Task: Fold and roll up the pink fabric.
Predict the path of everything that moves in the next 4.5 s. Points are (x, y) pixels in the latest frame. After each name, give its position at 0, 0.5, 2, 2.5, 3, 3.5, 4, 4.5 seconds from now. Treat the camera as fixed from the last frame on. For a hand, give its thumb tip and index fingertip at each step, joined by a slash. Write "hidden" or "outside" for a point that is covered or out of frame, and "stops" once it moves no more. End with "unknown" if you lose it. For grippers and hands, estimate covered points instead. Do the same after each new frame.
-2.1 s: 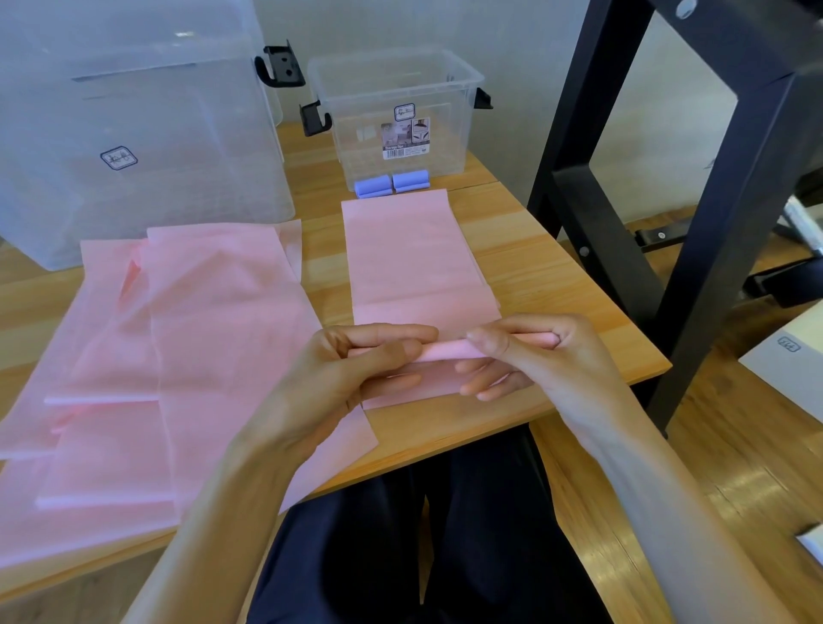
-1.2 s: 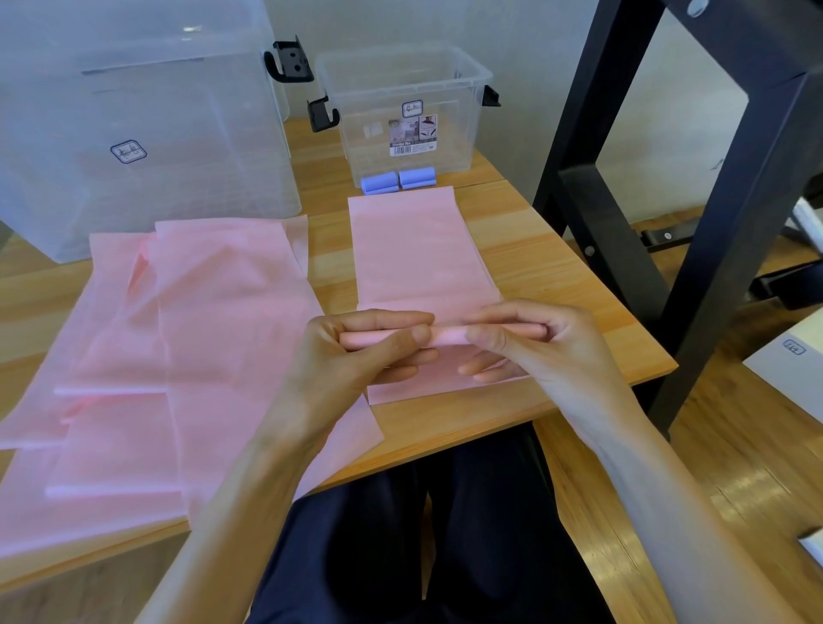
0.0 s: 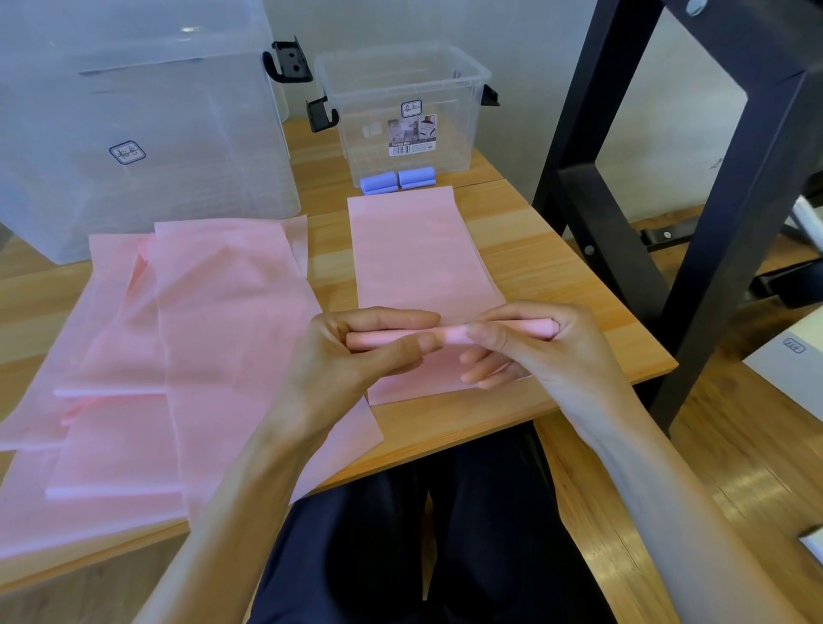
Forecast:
left hand: (432, 338)/(436, 317) (425, 337)/(432, 316) (420, 320)/(426, 317) (419, 317)/(429, 315) (422, 325)/(432, 314) (421, 323)/(428, 315) (417, 312)/(427, 307) (427, 337)/(432, 309)
right hand: (473, 332)/(461, 327) (472, 326)/(458, 329) (465, 330)/(457, 319) (466, 333)/(459, 314) (471, 329)/(461, 319) (468, 334)/(458, 318) (465, 335)/(456, 312) (459, 333)/(459, 308)

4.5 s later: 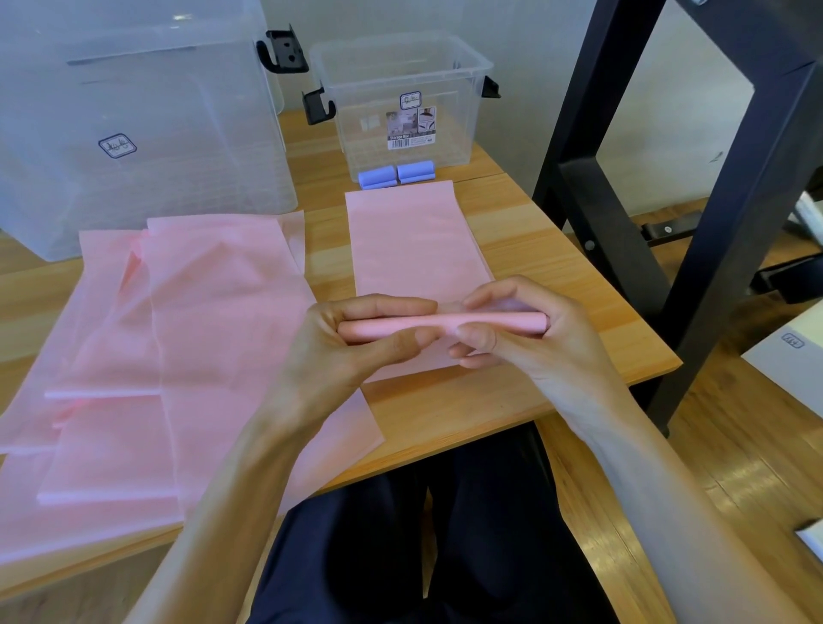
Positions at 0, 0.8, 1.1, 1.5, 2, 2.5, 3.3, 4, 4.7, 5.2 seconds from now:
pink fabric strip: (444, 323) (447, 320) (444, 318) (442, 318) (441, 319) (441, 318) (439, 311) (428, 299) stops
left hand: (429, 337)/(434, 308) (425, 322)/(431, 308) (423, 312)/(430, 305) (421, 308)/(431, 301) (419, 305)/(430, 298) (420, 307)/(432, 297) (411, 298)/(424, 292) (409, 293)/(416, 281) (412, 300)/(416, 284) (402, 293)/(411, 291)
right hand: (462, 333)/(462, 307) (470, 313)/(464, 305) (467, 322)/(460, 300) (466, 321)/(458, 299) (464, 322)/(455, 299) (464, 323)/(456, 303) (463, 315)/(454, 290) (452, 284)/(443, 292) (450, 296)/(444, 293) (449, 294)/(441, 291)

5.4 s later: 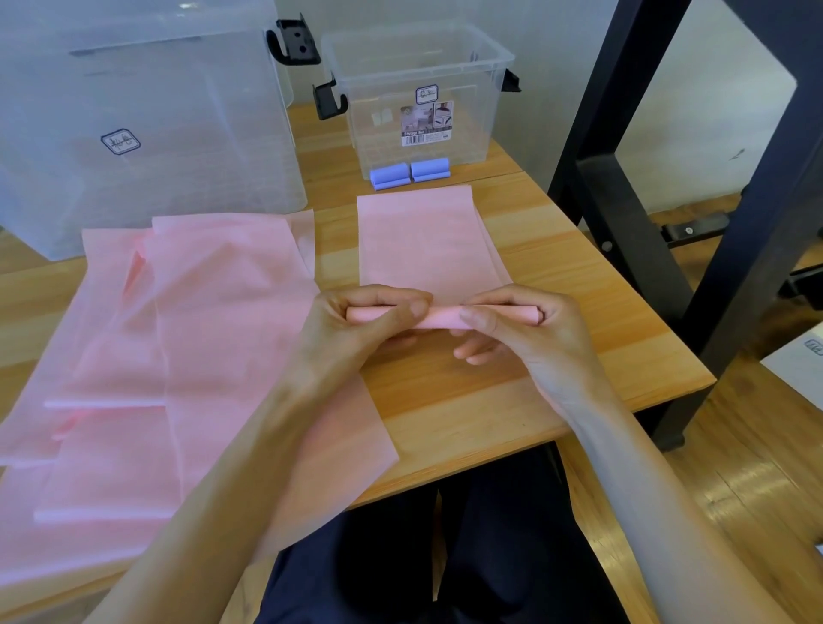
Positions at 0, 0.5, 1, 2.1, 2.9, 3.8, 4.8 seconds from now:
left hand: (422, 305)/(428, 296) (427, 312)/(431, 300) (422, 307)/(425, 301) (417, 304)/(423, 298) (420, 308)/(425, 298) (431, 313)/(432, 302) (434, 317)/(434, 299)

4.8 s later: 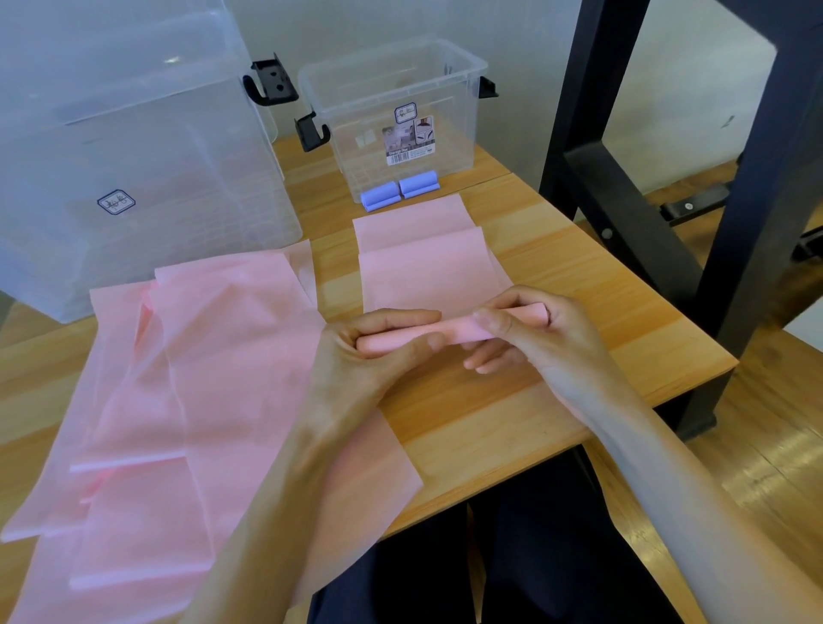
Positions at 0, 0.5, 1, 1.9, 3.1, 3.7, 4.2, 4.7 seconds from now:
left hand: (439, 336)/(437, 317) (426, 320)/(433, 314) (431, 327)/(433, 320) (427, 325)/(431, 316) (429, 326)/(432, 317) (433, 331)/(432, 315) (423, 321)/(431, 316) (428, 327)/(433, 318)
right hand: (479, 316)/(472, 320) (469, 329)/(465, 318) (474, 326)/(467, 320) (471, 332)/(462, 319) (471, 333)/(464, 317) (470, 327)/(462, 311) (469, 337)/(461, 316) (469, 338)/(460, 318)

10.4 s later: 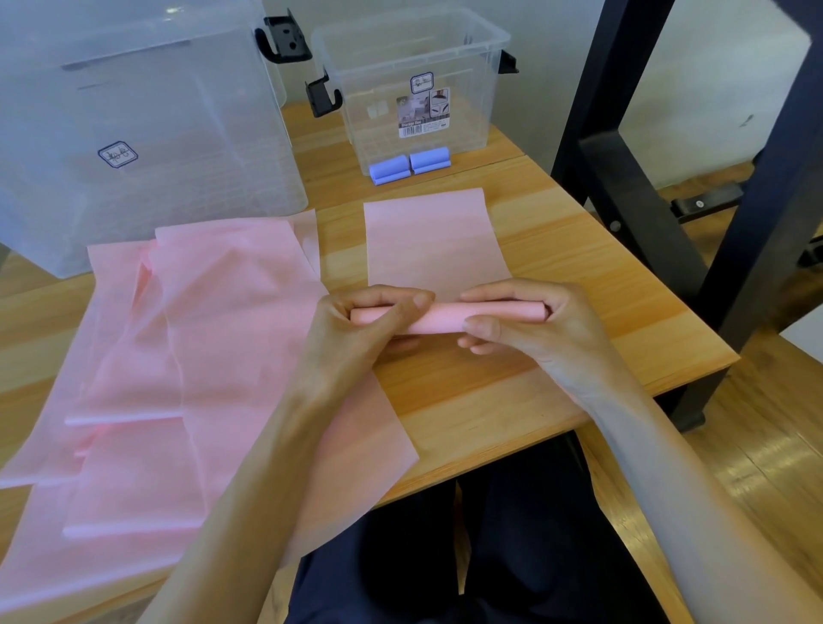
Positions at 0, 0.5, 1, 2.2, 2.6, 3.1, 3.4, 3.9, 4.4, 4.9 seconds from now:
left hand: (425, 298)/(432, 294) (436, 309)/(439, 296) (434, 304)/(435, 296) (435, 309)/(435, 295) (435, 310)/(437, 297) (435, 309)/(435, 297) (437, 313)/(436, 298) (434, 306)/(434, 294) (433, 306)/(436, 297) (439, 314)/(439, 298)
right hand: (471, 324)/(460, 296) (479, 303)/(469, 299) (474, 316)/(462, 294) (473, 322)/(469, 297) (472, 320)/(467, 301) (476, 307)/(468, 297) (479, 307)/(473, 302) (474, 315)/(467, 292) (473, 320)/(467, 299) (481, 304)/(473, 300)

